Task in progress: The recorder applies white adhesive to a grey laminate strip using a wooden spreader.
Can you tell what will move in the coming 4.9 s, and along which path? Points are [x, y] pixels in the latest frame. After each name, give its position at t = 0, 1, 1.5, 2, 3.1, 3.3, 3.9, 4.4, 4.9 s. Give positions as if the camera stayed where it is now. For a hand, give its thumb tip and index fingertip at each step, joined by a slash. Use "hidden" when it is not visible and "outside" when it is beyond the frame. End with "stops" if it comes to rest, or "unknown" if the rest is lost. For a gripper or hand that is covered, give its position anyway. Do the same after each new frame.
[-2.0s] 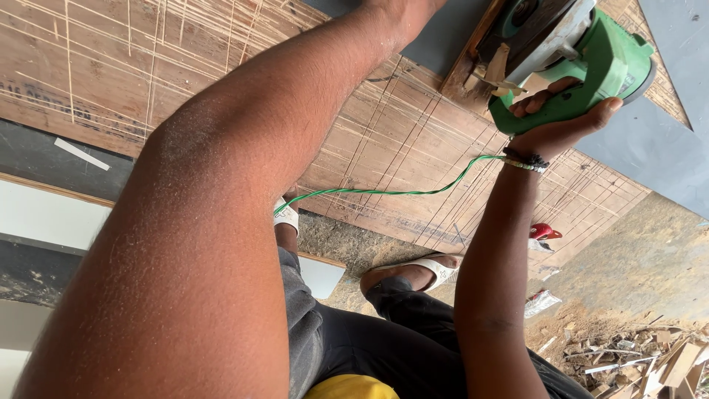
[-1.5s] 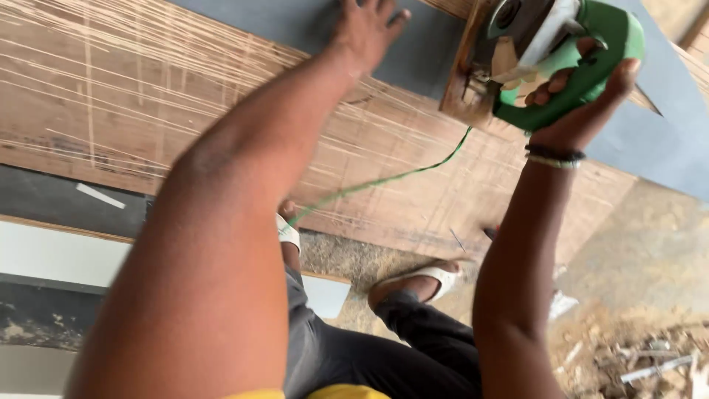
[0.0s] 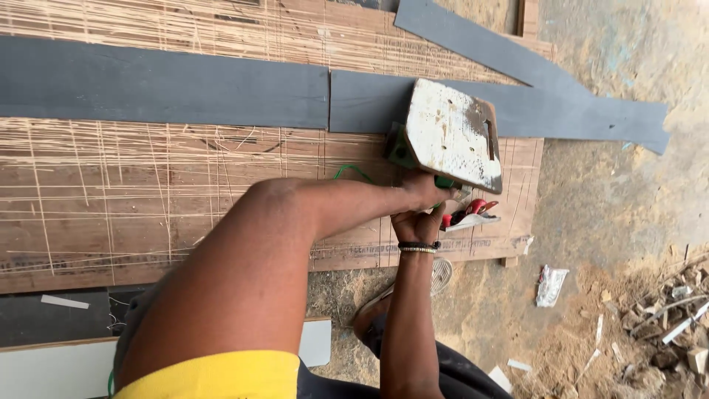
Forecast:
green handheld circular saw: [445, 139] outside outside outside stops
left hand: [457, 197]/[439, 177] outside [23, 306]/[20, 303] unknown
right hand: [446, 196]/[414, 177] [296, 164]/[292, 169] [330, 121]/[325, 125] [301, 120]/[295, 121] outside outside outside outside outside

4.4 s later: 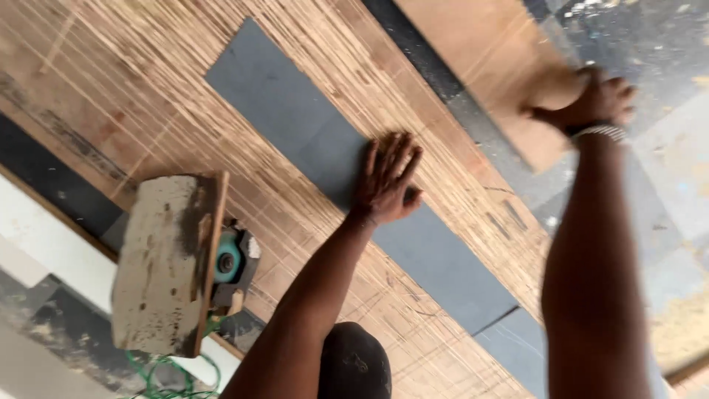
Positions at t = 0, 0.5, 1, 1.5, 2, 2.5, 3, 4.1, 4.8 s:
grey laminate strip: [354, 173] [354, 173] [354, 173] [360, 181] [360, 205] [334, 192] [333, 201] [352, 226] [340, 201]
grey laminate strip with pencil marks: [518, 349] [518, 349] [518, 349] [518, 349] [518, 349] [518, 349] [518, 349] outside outside
short plywood plank: [482, 50] [501, 152] [552, 374] [528, 375] [489, 305] [495, 299] stops
left hand: [420, 192]/[415, 146] [425, 188]/[425, 146] [436, 234]/[443, 188] [444, 283]/[456, 241] [465, 314]/[453, 287] [449, 308]/[436, 285] [460, 324]/[465, 300] [484, 373]/[494, 351] [477, 371]/[489, 348]
right hand: [523, 115]/[597, 64] [547, 180]/[571, 188] outside outside [439, 384]/[438, 381] outside outside [525, 390]/[586, 383] outside

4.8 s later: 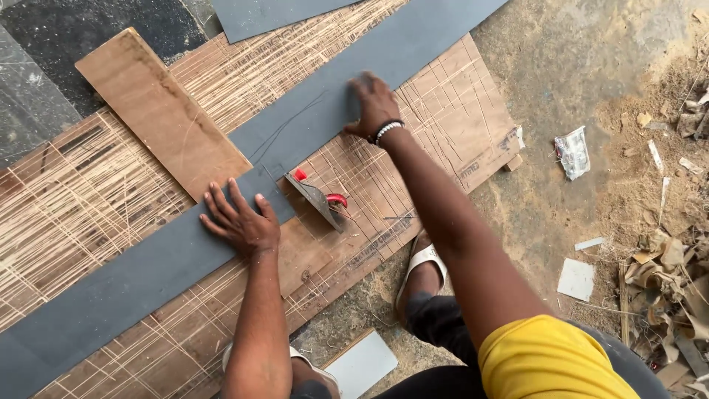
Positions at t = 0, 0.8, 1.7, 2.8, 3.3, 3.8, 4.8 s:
grey laminate strip with pencil marks: [404, 47] [419, 34] stops
small hand plane with red knob: [317, 199] [317, 199] [296, 186] [278, 187] [282, 185] [288, 195] [271, 194]
left hand: [257, 194]/[228, 180] [255, 194]/[228, 180] [232, 175]/[191, 171] [236, 166]/[201, 157] [238, 164]/[201, 152] [173, 245]/[138, 247] [257, 200]/[223, 164]
right hand: [344, 133]/[349, 78] [439, 55]/[436, 62] [300, 205]/[308, 181] [281, 176]/[288, 184] [279, 172]/[280, 173] [272, 176]/[278, 180] [269, 177]/[279, 189]

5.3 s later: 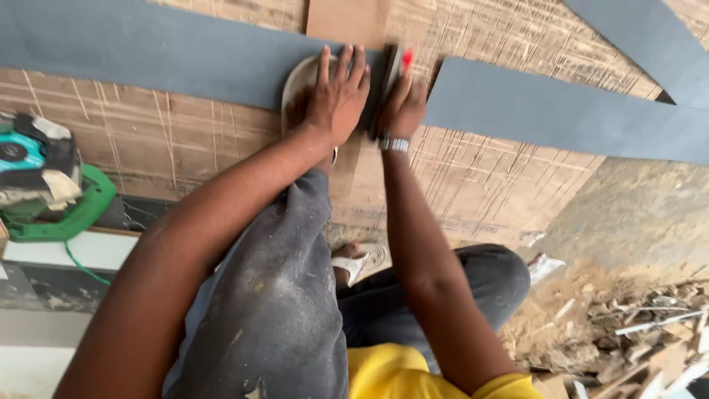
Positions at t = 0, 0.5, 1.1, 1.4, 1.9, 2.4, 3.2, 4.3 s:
small hand plane with red knob: [389, 89] [383, 113] [372, 105] [396, 114] [394, 120] [386, 123] [399, 43] [394, 53]
left hand: [356, 90]/[363, 61] [363, 86]/[364, 39] [369, 93]/[375, 47] [370, 109]/[383, 58] [370, 116]/[384, 63] [367, 110]/[375, 61] [360, 80]/[360, 60] [362, 73]/[358, 57]
right hand: [405, 75]/[400, 77] [400, 96]/[389, 112] [380, 118]/[388, 111] [399, 118]/[397, 122] [399, 122]/[397, 124] [396, 120]/[390, 123] [412, 37]/[406, 51] [408, 44]/[402, 50]

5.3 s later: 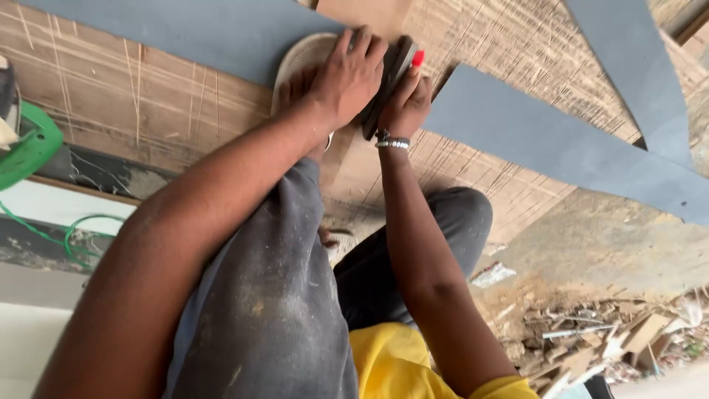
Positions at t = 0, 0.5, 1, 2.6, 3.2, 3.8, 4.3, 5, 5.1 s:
small hand plane with red knob: [392, 84] [376, 111] [390, 74] [397, 51] [403, 45] [398, 50] [383, 91] [383, 105] [418, 46]
left hand: [369, 69]/[368, 46] [372, 45]/[375, 25] [374, 23]/[376, 19] unknown
right hand: [416, 66]/[404, 80] [399, 91]/[390, 99] [409, 66]/[399, 82] [428, 29]/[416, 46] [431, 20]/[419, 35] [425, 32]/[413, 49] [409, 69]/[396, 86] [416, 76]/[403, 89] [441, 35]/[422, 54]

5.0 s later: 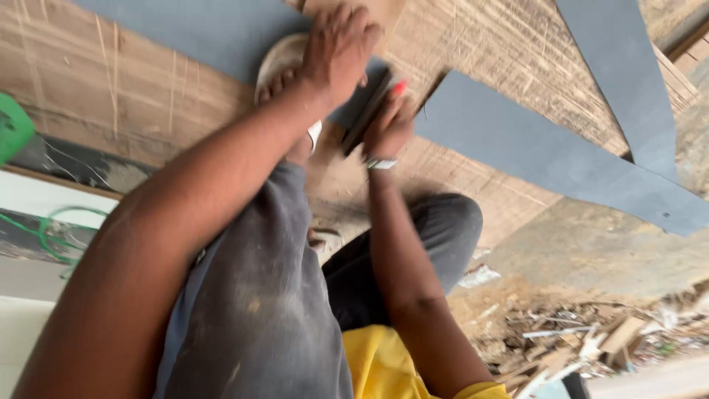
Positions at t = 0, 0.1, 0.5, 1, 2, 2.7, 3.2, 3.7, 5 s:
small hand plane with red knob: [371, 111] [409, 53] [367, 121] [379, 101] [371, 117] [369, 97] [365, 129] [372, 130] [394, 52]
left hand: [369, 67]/[372, 31] [359, 61]/[368, 33] [372, 60]/[374, 34] [369, 63]/[373, 21] [344, 87]/[366, 53] [340, 112]/[378, 58] [351, 93]/[384, 5] [346, 116]/[373, 47] [348, 81]/[372, 48]
right hand: [405, 84]/[392, 95] [433, 44]/[414, 61] [395, 97]/[387, 105] [404, 84]/[393, 95] [375, 119]/[380, 119] [375, 107]/[378, 101] [370, 127]/[376, 125] [380, 127]/[380, 128] [415, 34]/[409, 41]

